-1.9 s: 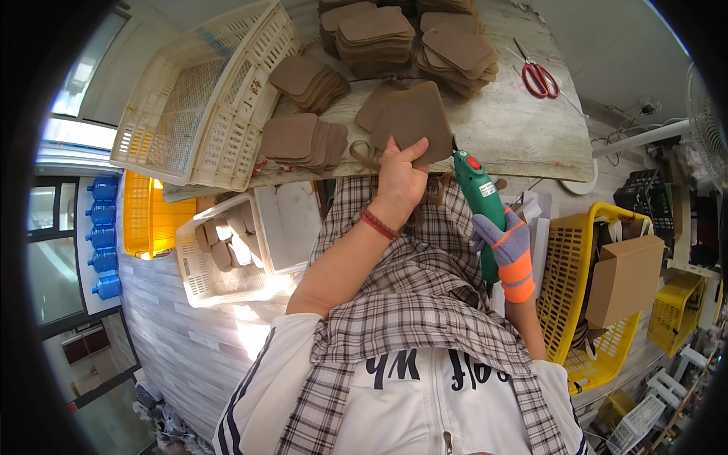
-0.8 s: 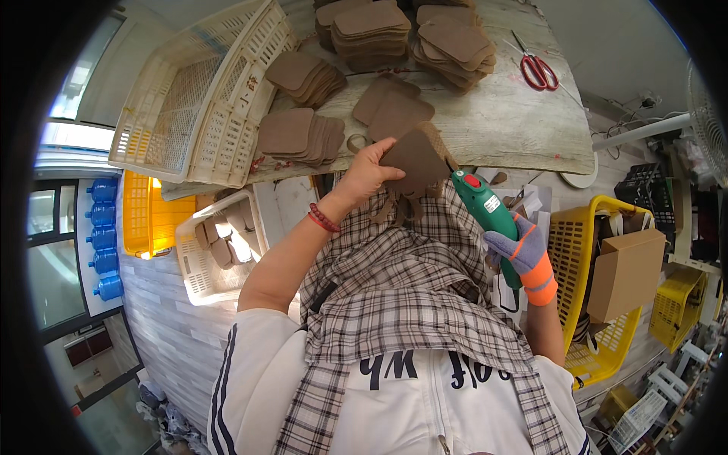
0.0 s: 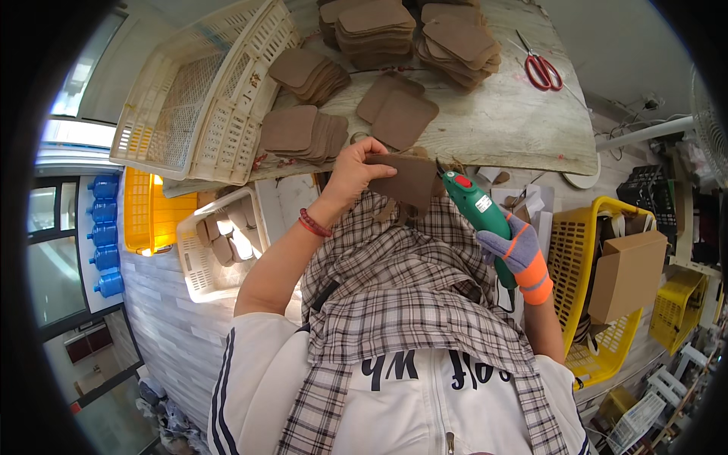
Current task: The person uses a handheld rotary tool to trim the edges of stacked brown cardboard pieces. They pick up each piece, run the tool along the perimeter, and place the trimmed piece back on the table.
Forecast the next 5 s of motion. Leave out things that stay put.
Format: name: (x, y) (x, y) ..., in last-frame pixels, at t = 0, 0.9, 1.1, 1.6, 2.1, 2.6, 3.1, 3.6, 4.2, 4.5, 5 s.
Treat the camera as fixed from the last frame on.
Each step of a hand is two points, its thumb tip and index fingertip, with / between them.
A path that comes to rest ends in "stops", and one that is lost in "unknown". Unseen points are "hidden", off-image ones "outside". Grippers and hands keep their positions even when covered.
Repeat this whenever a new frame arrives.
green electric cutter: (479, 212) (466, 224) (461, 223) (449, 215) (471, 209) (482, 209) (483, 198) (489, 198) (500, 192) (499, 201) (484, 220)
brown rounded cardboard piece: (402, 179) (391, 190) (393, 196) (395, 212) (289, 128) stops
brown rounded cardboard piece: (404, 119) (404, 119) (404, 119) (404, 119) (404, 119) (411, 114) (411, 107) (419, 113) (440, 147) (429, 155) (411, 176)
left hand: (393, 171)/(391, 156) (388, 174)/(396, 148) (391, 182)/(401, 155) (397, 195)/(414, 153) (277, 112)/(272, 94) (405, 129)/(384, 116) (419, 122)/(405, 104) (427, 127)/(415, 110) (441, 160)/(437, 138) (424, 170)/(427, 147) (402, 190)/(412, 164)
right hand: (477, 236)/(483, 224) (463, 248)/(469, 231) (459, 248)/(467, 233) (448, 242)/(455, 222) (468, 230)/(474, 218) (477, 227)/(482, 224) (476, 217)/(482, 210) (479, 218)/(485, 210) (491, 210)/(494, 202) (492, 221)/(498, 214) (480, 243)/(487, 226)

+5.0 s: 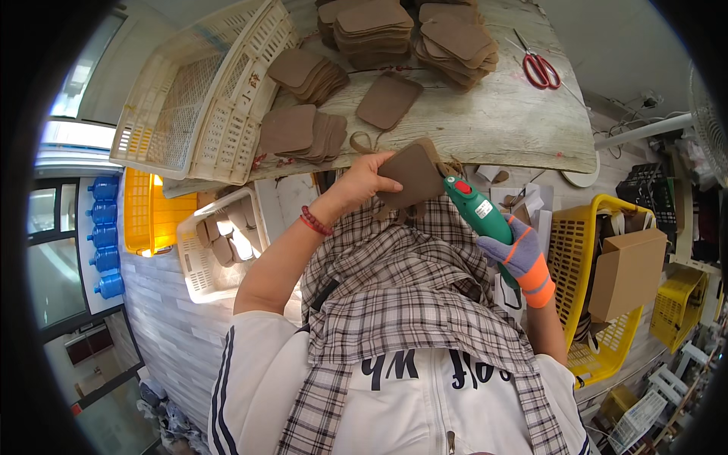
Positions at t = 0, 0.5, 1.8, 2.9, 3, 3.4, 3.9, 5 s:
green electric cutter: (482, 217) (473, 208) (455, 224) (473, 205) (475, 205) (482, 207) (480, 202) (485, 191)
brown rounded cardboard piece: (409, 174) (405, 190) (382, 200) (285, 128) stops
brown rounded cardboard piece: (389, 101) (389, 101) (389, 101) (389, 101) (389, 101) (400, 99) (406, 101) (419, 116)
left hand: (401, 188)/(411, 163) (396, 197)/(403, 177) (383, 188)/(388, 177) (268, 112)/(260, 91) (290, 107)/(283, 84) (391, 114)/(370, 98) (396, 118)/(382, 108) (423, 134)/(418, 120)
right hand: (479, 240)/(486, 224) (468, 231)/(474, 217) (455, 249)/(461, 230) (470, 225)/(473, 214) (474, 225)/(477, 216) (479, 227)/(483, 224) (477, 221)/(483, 219) (476, 211)/(483, 202)

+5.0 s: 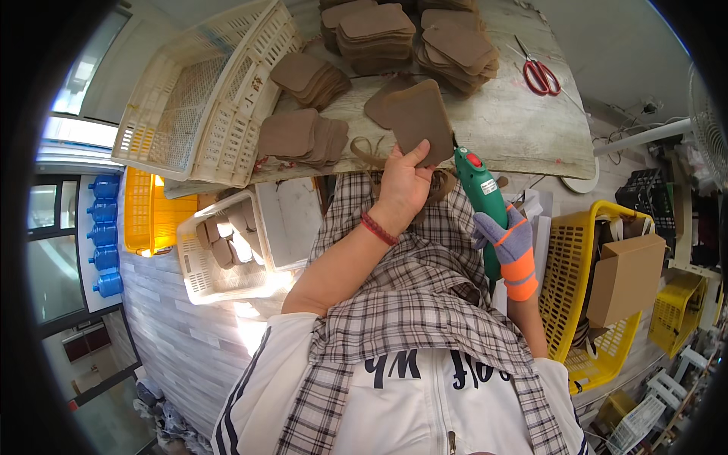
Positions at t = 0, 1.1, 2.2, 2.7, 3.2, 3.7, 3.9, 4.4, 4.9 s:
green electric cutter: (485, 197) (490, 219) (473, 225) (467, 229) (461, 225) (461, 212) (473, 206) (478, 211) (479, 208)
brown rounded cardboard piece: (420, 122) (415, 167) (387, 178) (386, 190) (395, 208) (344, 172) (285, 131) stops
left hand: (424, 140)/(419, 126) (403, 179)/(410, 160) (379, 163)/(377, 154) (383, 173)/(382, 166) (400, 194)/(400, 185) (330, 153)/(333, 137) (267, 119)/(264, 108) (376, 114)/(368, 99) (395, 122)/(379, 112)
right hand: (475, 217)/(482, 208) (487, 242)/(493, 231) (472, 248)/(477, 238) (464, 254)/(470, 236) (459, 252)/(466, 236) (458, 234)/(464, 219) (469, 229)/(475, 217) (474, 229)/(480, 223) (473, 224)/(479, 221)

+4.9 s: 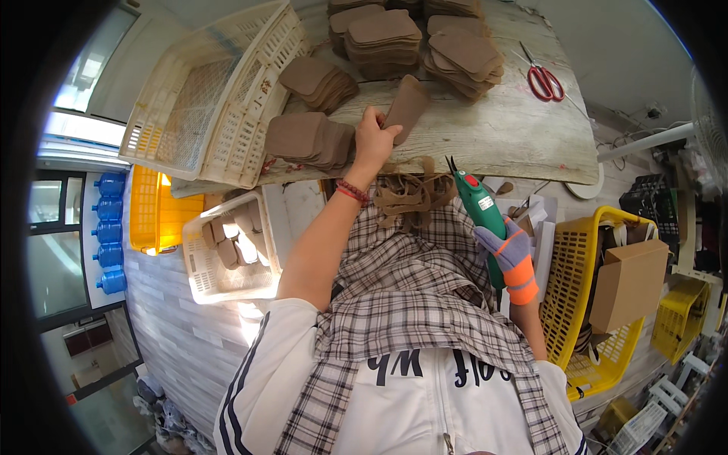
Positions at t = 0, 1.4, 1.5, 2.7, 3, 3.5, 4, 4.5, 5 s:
green electric cutter: (483, 213) (496, 188) (497, 187) (486, 215) (481, 222) (472, 230) (465, 231) (457, 226) (475, 211)
brown rounded cardboard piece: (405, 109) (440, 144) (441, 145) (420, 191) (405, 193) (389, 189) (394, 203) (401, 220) (288, 133)
left hand: (401, 127)/(386, 117) (441, 163)/(437, 148) (441, 164)/(438, 149) (407, 200)/(416, 183) (393, 190)/(398, 178) (381, 173)/(380, 164) (395, 188)/(396, 180) (404, 207)/(409, 195) (277, 121)/(275, 112)
right hand: (477, 228)/(484, 225) (486, 207)/(492, 197) (487, 206)/(493, 197) (480, 238)/(487, 227) (478, 244)/(483, 232) (470, 255)/(476, 238) (463, 257)/(470, 239) (455, 251)/(463, 233) (472, 234)/(479, 224)

